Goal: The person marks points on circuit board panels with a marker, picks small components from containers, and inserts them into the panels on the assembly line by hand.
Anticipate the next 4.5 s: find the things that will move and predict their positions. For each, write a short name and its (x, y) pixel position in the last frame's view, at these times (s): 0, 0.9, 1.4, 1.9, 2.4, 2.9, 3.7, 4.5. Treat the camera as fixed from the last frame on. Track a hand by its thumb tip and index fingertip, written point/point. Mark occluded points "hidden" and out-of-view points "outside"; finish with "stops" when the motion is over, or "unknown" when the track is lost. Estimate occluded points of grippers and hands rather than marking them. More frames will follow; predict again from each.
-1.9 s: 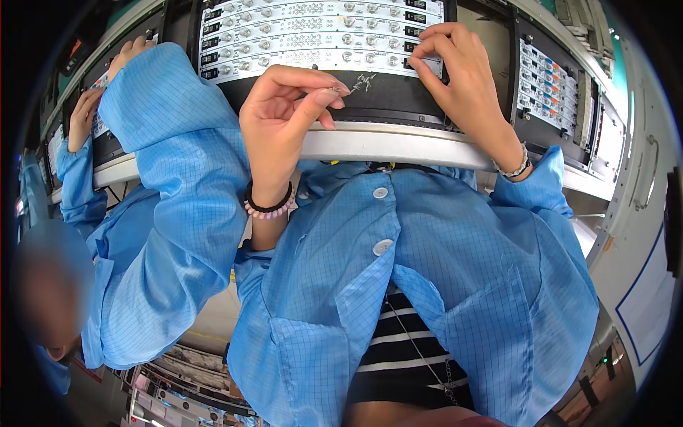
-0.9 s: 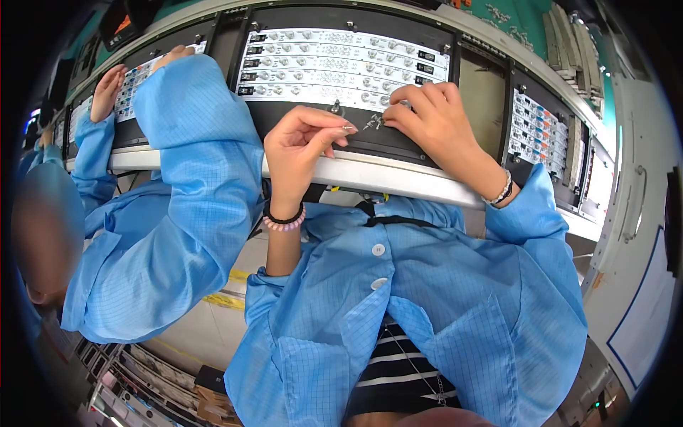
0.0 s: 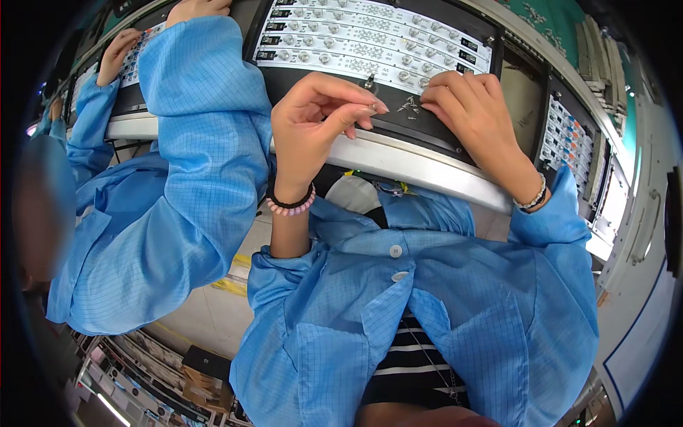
small metal pin: (375, 107) (366, 97) (447, 79) (467, 82) (468, 83) hidden hidden hidden
small metal pin: hidden (500, 96) (527, 102) (540, 119) (540, 120) (542, 114) hidden hidden
left hand: (360, 103)/(359, 96) (350, 96)/(351, 85) (433, 76)/(437, 73) (460, 80)/(462, 73) (462, 81)/(462, 76) (472, 84)/(475, 78) (528, 272)/(543, 272) (404, 114)/(404, 107)
right hand: (429, 108)/(431, 97) (501, 102)/(507, 96) (526, 107)/(536, 104) (547, 123)/(554, 121) (545, 124)/(552, 120) (544, 117)/(550, 114) (547, 97)/(543, 86) (520, 95)/(519, 86)

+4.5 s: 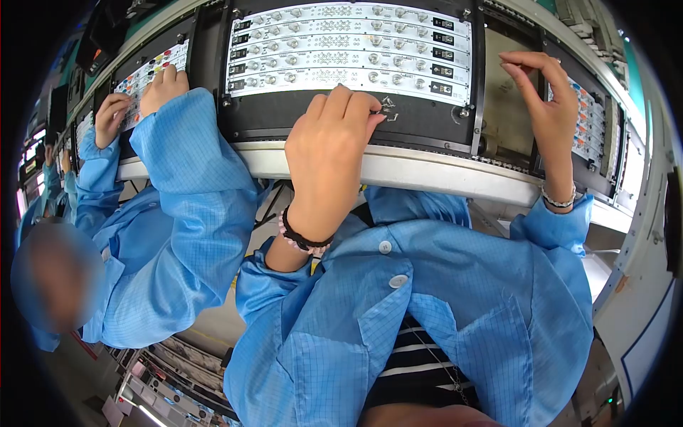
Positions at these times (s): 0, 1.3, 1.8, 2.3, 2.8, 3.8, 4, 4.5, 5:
small metal pin: hidden (497, 73) (441, 49) (438, 48) hidden hidden hidden hidden hidden
small metal pin: hidden hidden hidden hidden (342, 120) (330, 112) (335, 108) (353, 106) (445, 27)
left hand: (373, 117)/(369, 110) (375, 133)/(383, 126) (374, 141)/(377, 132) (365, 140)/(365, 129) (333, 125)/(330, 110) (320, 114)/(316, 103) (326, 111)/(320, 98) (344, 106)/(335, 91) (438, 29)/(432, 21)
right hand: (507, 69)/(504, 57) (506, 69)/(494, 74) (445, 52)/(453, 48) (444, 52)/(448, 43) (442, 56)/(442, 48) (409, 107)/(411, 97) (410, 110)/(412, 102) (450, 78)/(451, 71) (514, 64)/(504, 55)

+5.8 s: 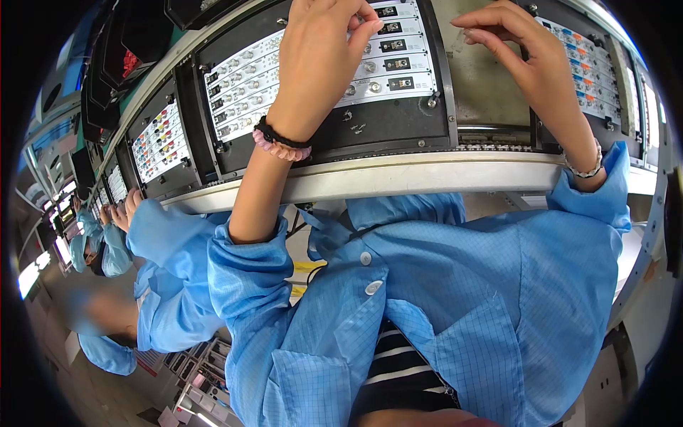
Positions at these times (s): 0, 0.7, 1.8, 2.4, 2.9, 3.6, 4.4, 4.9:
small metal pin: (465, 33) hidden (424, 27) (422, 30) (409, 27) (394, 34) (362, 7) hidden
left hand: (373, 24)/(365, 21) (302, 96)/(297, 81) (310, 149)/(303, 139) (317, 162)/(310, 155) (312, 164)/(305, 157) (307, 165)/(300, 156) (294, 170)/(290, 165) (288, 180)/(278, 171)
right hand: (473, 36)/(466, 23) (458, 6)/outside (426, 20)/(420, 27) (416, 22)/(412, 24) (401, 18)/(401, 25) (387, 23)/(390, 28) (367, 3)/outside (370, 11)/(371, 3)

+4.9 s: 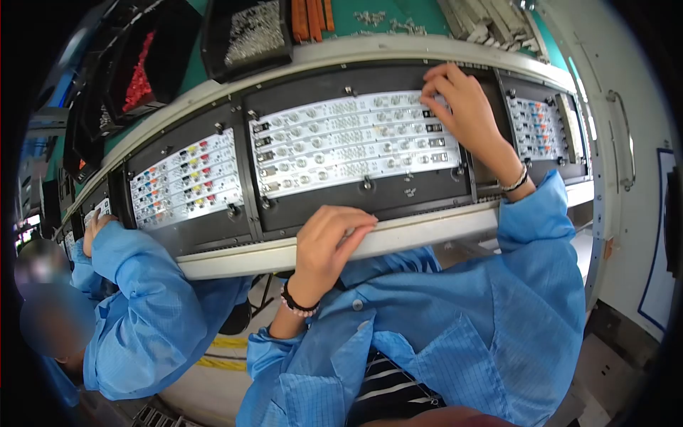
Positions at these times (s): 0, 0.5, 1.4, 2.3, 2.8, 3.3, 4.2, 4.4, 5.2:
orange bar: hidden hidden hidden (482, 128) (444, 133) (440, 129) (464, 135) stops
left hand: (367, 230)/(366, 220) (311, 229)/(309, 221) unknown
right hand: (427, 100)/(429, 95) (358, 14)/(337, 10) unknown

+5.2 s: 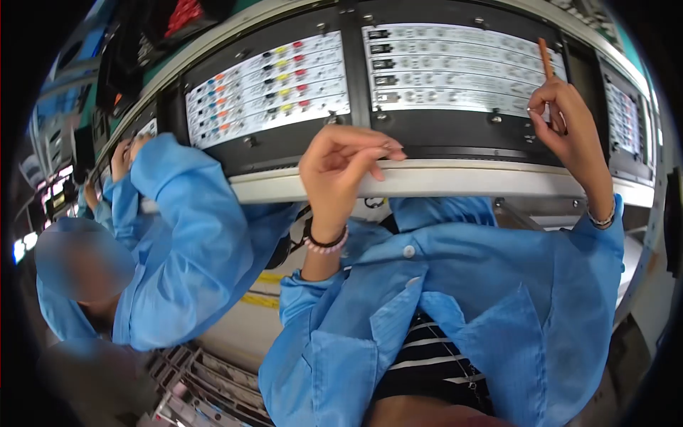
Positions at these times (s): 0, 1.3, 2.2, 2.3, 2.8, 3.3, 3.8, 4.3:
small metal pin: hidden hidden hidden hidden hidden hidden (492, 127) (450, 133)
left hand: (374, 147)/(370, 140) (406, 95)/(408, 87) (478, 110)/(480, 100) (520, 126)/(529, 118) (548, 125)/(554, 122) (505, 163)/(520, 156) (344, 162)/(338, 154) (338, 167)/(339, 160)
right hand: (532, 117)/(535, 106) (517, 117)/(519, 106) (600, 94)/(606, 92) (601, 95)/(608, 92) (601, 103)/(606, 97) (597, 100)/(594, 93) (490, 122)/(484, 116) (452, 127)/(441, 119)

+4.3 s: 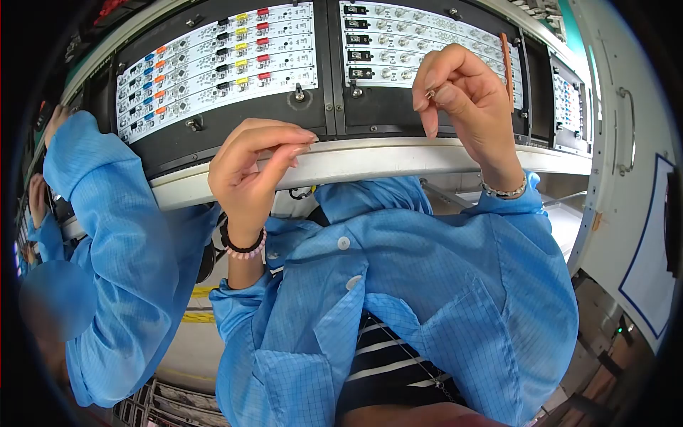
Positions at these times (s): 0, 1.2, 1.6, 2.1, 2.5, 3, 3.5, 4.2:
small metal pin: (431, 94) (367, 50) (369, 51) hidden hidden hidden hidden hidden
small metal pin: hidden hidden hidden (277, 137) (298, 125) (324, 112) (382, 39) (386, 37)
left hand: (291, 141)/(295, 132) (304, 153)/(302, 146) (287, 149)/(283, 141) (264, 141)/(261, 128) (278, 126)/(277, 117) (306, 101)/(303, 99) (373, 44)/(368, 38) (382, 39)/(378, 32)
right hand: (435, 88)/(421, 81) (372, 49)/(380, 40) (372, 50)/(380, 41) (370, 53)/(373, 41) (441, 30)/(438, 13) (466, 34)/(465, 15) (529, 57)/(531, 36) (538, 72)/(540, 55)

